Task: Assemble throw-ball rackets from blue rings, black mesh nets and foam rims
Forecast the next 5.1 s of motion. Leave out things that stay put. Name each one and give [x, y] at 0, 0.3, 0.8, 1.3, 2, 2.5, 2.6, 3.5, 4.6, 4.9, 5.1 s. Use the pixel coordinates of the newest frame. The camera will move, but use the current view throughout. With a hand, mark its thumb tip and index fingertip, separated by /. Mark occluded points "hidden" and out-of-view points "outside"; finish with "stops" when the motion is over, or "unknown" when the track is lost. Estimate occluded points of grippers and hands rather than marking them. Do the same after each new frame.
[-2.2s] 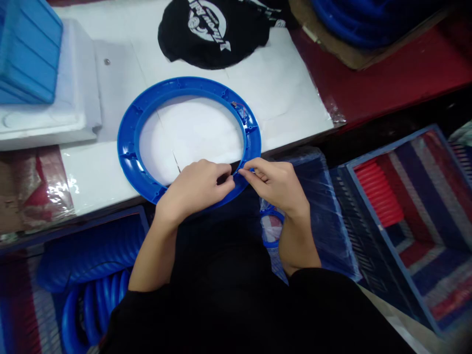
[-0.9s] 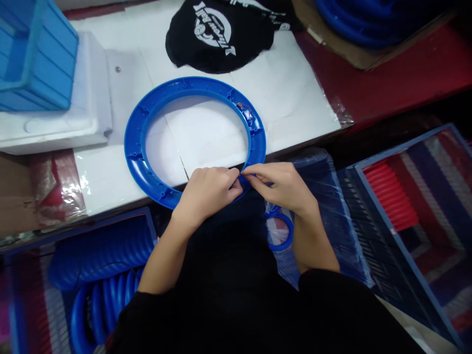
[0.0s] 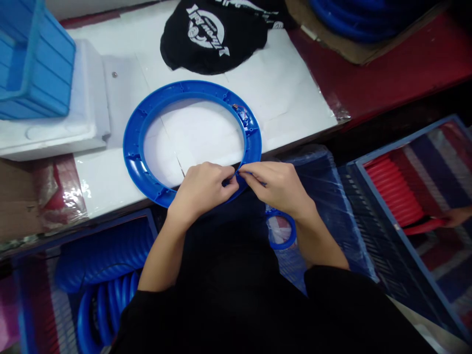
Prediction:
large blue plastic ring: [192, 146] [192, 147] [193, 144] [192, 144] [191, 145] [194, 145] [196, 146] [199, 145] [198, 137] [200, 144] [202, 144]
left hand: [231, 178]/[225, 189] [234, 177]/[226, 190] [233, 179]/[227, 188] [232, 179]/[224, 190] [231, 179]/[223, 189] [228, 179]/[222, 184] [227, 185]/[220, 182] [181, 190]/[187, 192] [195, 192]/[203, 195] [196, 191]/[204, 191] [197, 191]/[206, 191]
right hand: [245, 173]/[239, 174] [242, 167]/[247, 171] [242, 171]/[237, 175] [242, 174]/[237, 178] [249, 161]/[250, 165] [247, 163]/[248, 167] [247, 163]/[248, 167] [248, 167]/[246, 170] stops

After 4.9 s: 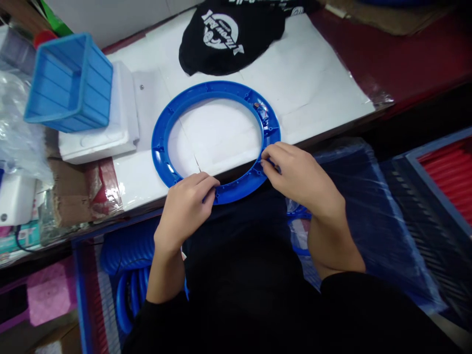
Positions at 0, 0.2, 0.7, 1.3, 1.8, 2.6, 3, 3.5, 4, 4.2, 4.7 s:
left hand: [212, 187]/[220, 188] [213, 188]/[222, 187] [250, 183]/[254, 173] [258, 158]/[256, 159] [254, 165]/[250, 169] [251, 168]/[249, 173] [249, 169]/[246, 172] [250, 165]/[250, 172] [250, 164]/[250, 174] stops
right hand: [265, 161]/[263, 168] [266, 161]/[263, 167] [265, 160]/[262, 164] [267, 156]/[264, 158] [262, 161]/[266, 163] [268, 155]/[261, 162] [266, 155]/[266, 162] [264, 159]/[261, 167] [268, 141]/[264, 148] [267, 141]/[263, 148] [265, 144]/[271, 152]

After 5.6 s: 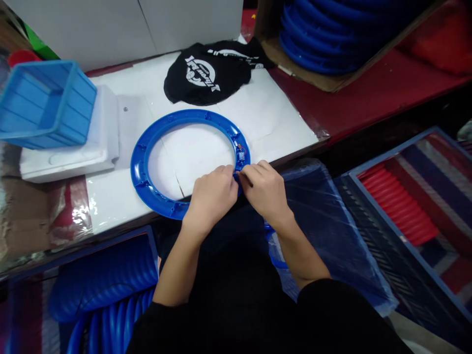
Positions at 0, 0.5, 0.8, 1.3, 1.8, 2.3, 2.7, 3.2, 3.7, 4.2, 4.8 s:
large blue plastic ring: [190, 165] [189, 168] [188, 169] [189, 168] [189, 169] [188, 174] [189, 197] [189, 185] [196, 192] stops
black mesh net with Throw Ball logo: [204, 76] [204, 76] [204, 76] [204, 76] [204, 76] [204, 76] [204, 76] [205, 72] [229, 44] [223, 76] [175, 93]
left hand: [230, 179]/[230, 181] [229, 182]/[229, 186] [229, 182]/[229, 184] [229, 182]/[231, 184] [229, 182]/[230, 184] [161, 145]/[155, 127] [168, 143]/[169, 111] [156, 143]/[153, 129] [165, 150]/[154, 137] [149, 114]/[156, 114] [143, 51]/[147, 62]
right hand: [241, 172]/[240, 183] [239, 162]/[238, 168] [239, 161]/[238, 167] [245, 173]/[230, 164] [245, 176]/[229, 165] [240, 189]/[245, 172] [241, 157]/[226, 136] [207, 68]/[206, 75] [229, 33]/[225, 45] [216, 22]/[226, 45] [175, 73]/[177, 87]

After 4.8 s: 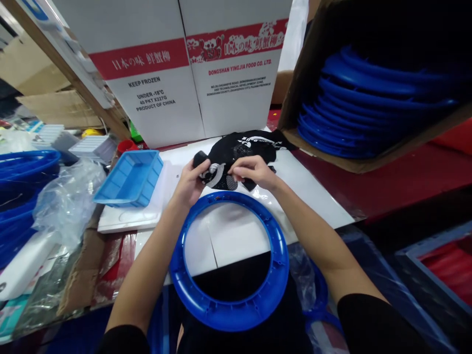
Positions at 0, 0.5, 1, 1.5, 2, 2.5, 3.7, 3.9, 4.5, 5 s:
black mesh net with Throw Ball logo: [222, 173] [218, 206] [229, 230] [228, 237] [229, 241] [229, 237] stops
left hand: [213, 160]/[210, 158] [219, 190]/[214, 190] [212, 230]/[220, 207] [226, 214]/[225, 213] [221, 210]/[223, 215] [219, 202]/[218, 203] [219, 200]/[225, 205] [220, 200]/[225, 203] [219, 202]/[224, 206] [224, 200]/[225, 203]
right hand: [230, 171]/[227, 173] [222, 196]/[219, 194] [242, 220]/[241, 215] [237, 219]/[245, 214] [233, 211]/[248, 212] [229, 203]/[248, 205] [233, 203]/[248, 205] [238, 203]/[252, 205] [245, 208]/[260, 210] [246, 208]/[259, 211]

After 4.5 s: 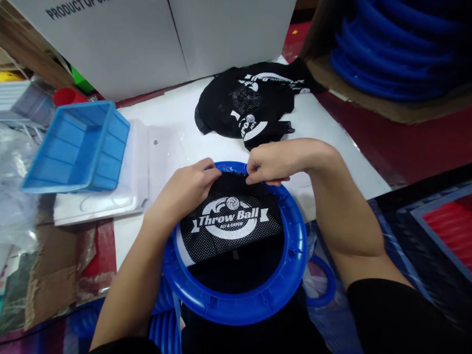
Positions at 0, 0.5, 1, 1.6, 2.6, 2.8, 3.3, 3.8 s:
large blue plastic ring: [234, 241] [235, 242] [236, 241] [236, 241] [235, 227] stops
black mesh net with Throw Ball logo: [229, 218] [231, 219] [232, 218] [232, 219] [227, 209] stops
left hand: [213, 177]/[220, 181] [220, 173]/[221, 177] [220, 175]/[227, 173] [218, 177]/[225, 174] [209, 164]/[214, 163] [212, 164]/[217, 164] stops
right hand: [249, 183]/[270, 185] [250, 182]/[268, 187] [249, 182]/[271, 186] [243, 173]/[251, 176] [226, 157]/[227, 161] [223, 159]/[224, 162] stops

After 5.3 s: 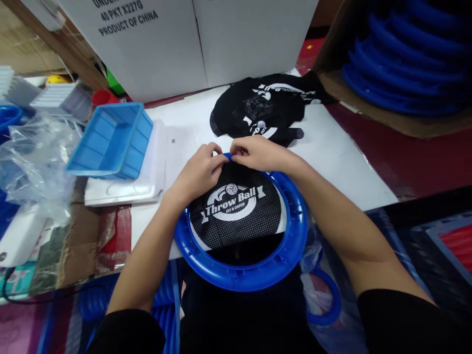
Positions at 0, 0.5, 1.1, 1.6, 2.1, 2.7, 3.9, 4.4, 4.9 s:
large blue plastic ring: [240, 220] [236, 232] [224, 221] [215, 207] [216, 206] [216, 206] [224, 201] stops
black mesh net with Throw Ball logo: [233, 205] [232, 204] [220, 205] [208, 192] [213, 196] [211, 192] [221, 193] stops
left hand: [220, 162]/[228, 163] [248, 239]/[251, 227] [239, 240]/[247, 230] [231, 225]/[237, 210] [230, 230]/[234, 226] [233, 224]/[239, 219] [227, 240]/[239, 244] stops
right hand: [235, 158]/[232, 161] [262, 206]/[250, 207] [252, 240]/[252, 227] [245, 223]/[236, 216] [247, 223]/[238, 216] [246, 224]/[239, 219] [252, 233]/[239, 241] stops

